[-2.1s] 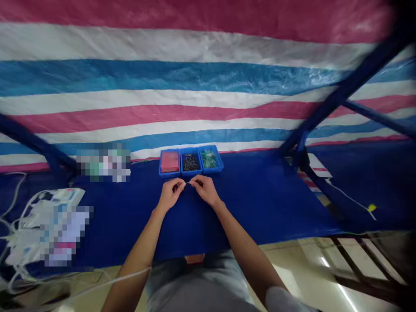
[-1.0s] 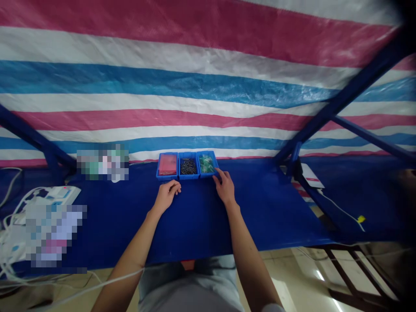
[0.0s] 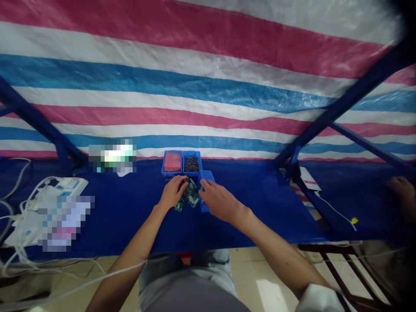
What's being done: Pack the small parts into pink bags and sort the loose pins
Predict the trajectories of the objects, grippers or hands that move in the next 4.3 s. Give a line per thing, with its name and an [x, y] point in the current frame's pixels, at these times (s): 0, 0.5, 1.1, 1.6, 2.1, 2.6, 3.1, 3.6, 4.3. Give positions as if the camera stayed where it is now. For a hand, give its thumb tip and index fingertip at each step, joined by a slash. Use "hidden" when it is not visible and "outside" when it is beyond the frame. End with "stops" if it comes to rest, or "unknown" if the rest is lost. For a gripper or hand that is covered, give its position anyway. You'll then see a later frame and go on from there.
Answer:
blue plastic bin: [207, 187] [212, 185] [223, 170] [212, 163] stops
left hand: [187, 183]/[190, 179] [191, 188]/[194, 180] [192, 189]/[196, 180] [186, 182]/[188, 178] [182, 179]/[184, 178] [180, 177]/[182, 177] [182, 178]/[184, 179] [183, 179]/[186, 179] [186, 184]/[182, 192]
right hand: [209, 203]/[204, 197] [215, 204]/[208, 200] [228, 175]/[227, 175] [217, 171]/[217, 166] [221, 172]/[222, 169] [222, 173]/[222, 170] [205, 187]/[208, 182] [204, 180]/[206, 182] [188, 189]/[190, 192]

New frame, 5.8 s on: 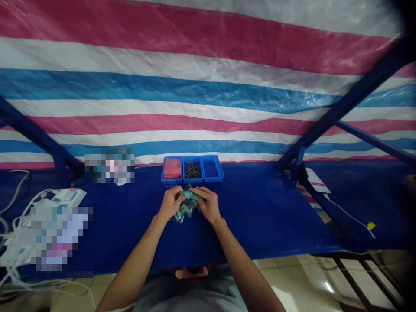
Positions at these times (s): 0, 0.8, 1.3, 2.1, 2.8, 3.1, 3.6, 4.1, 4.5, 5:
right hand: [198, 194]/[189, 190] [201, 191]/[197, 181] [192, 196]/[190, 196] [194, 194]/[190, 195] [192, 195]/[191, 192] [194, 193]/[193, 201] [193, 193]/[193, 197] [194, 193]/[194, 194] [195, 192]/[199, 198] [196, 191]/[197, 195]

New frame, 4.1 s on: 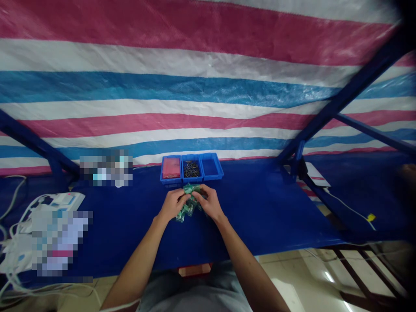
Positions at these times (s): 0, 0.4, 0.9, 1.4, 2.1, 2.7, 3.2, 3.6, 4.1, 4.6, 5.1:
small green parts bag: [190, 189] [191, 189] [190, 189] [190, 190] [191, 190] [189, 188] [194, 185] [214, 157] [209, 164] stops
right hand: [193, 192]/[193, 193] [195, 191]/[199, 196] [195, 191]/[197, 194] [193, 192]/[193, 194] [194, 192]/[195, 197] [195, 191]/[197, 192] [200, 186]/[201, 190] [217, 156]/[220, 153] [215, 158]/[212, 157] [212, 216]/[211, 204] [192, 199]/[192, 193]

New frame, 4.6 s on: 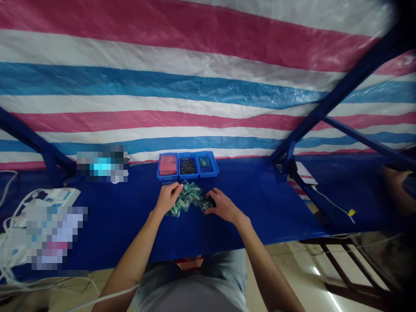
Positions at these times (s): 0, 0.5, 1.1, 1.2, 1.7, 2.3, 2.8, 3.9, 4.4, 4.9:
small green parts bag: hidden [189, 187] [184, 187] [182, 186] [184, 186] [183, 187] [184, 186] [185, 185] [203, 165] [204, 165]
right hand: [207, 212]/[207, 200] [188, 194]/[188, 189] [184, 188]/[191, 195] [184, 189]/[190, 196] [186, 188]/[187, 192] [192, 185]/[186, 180] [186, 188]/[190, 196] [191, 189]/[183, 186] [207, 169]/[208, 165] [216, 160]/[214, 159]

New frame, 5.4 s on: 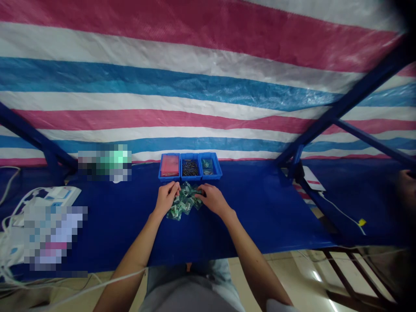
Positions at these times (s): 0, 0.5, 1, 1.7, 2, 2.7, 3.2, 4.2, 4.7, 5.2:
small green parts bag: [197, 191] [197, 190] [195, 185] [185, 186] [186, 186] [183, 184] [188, 187] stops
left hand: [179, 184]/[180, 191] [180, 184]/[181, 192] [179, 184]/[181, 192] [184, 188]/[179, 197] [184, 188]/[179, 196] [183, 187]/[183, 190] [185, 189]/[181, 197] stops
right hand: [196, 195]/[198, 193] [197, 194]/[202, 191] [196, 187]/[199, 185] [187, 188]/[190, 193] [188, 188]/[193, 195] [185, 186]/[190, 191] [189, 190]/[191, 199] [189, 190]/[194, 194] [187, 193]/[189, 196] [187, 193]/[192, 199]

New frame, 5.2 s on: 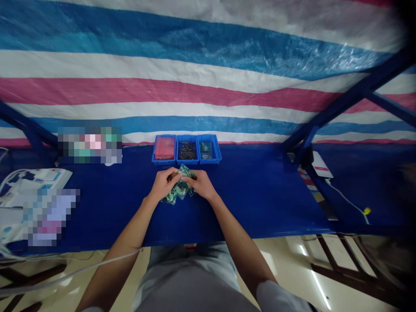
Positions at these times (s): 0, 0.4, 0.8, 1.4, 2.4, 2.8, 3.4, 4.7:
right hand: [182, 177]/[187, 183] [182, 177]/[188, 182] [181, 179]/[185, 183] [184, 175]/[192, 182] [183, 176]/[188, 182] [186, 173]/[188, 179] [183, 176]/[187, 181] [185, 173]/[189, 171]

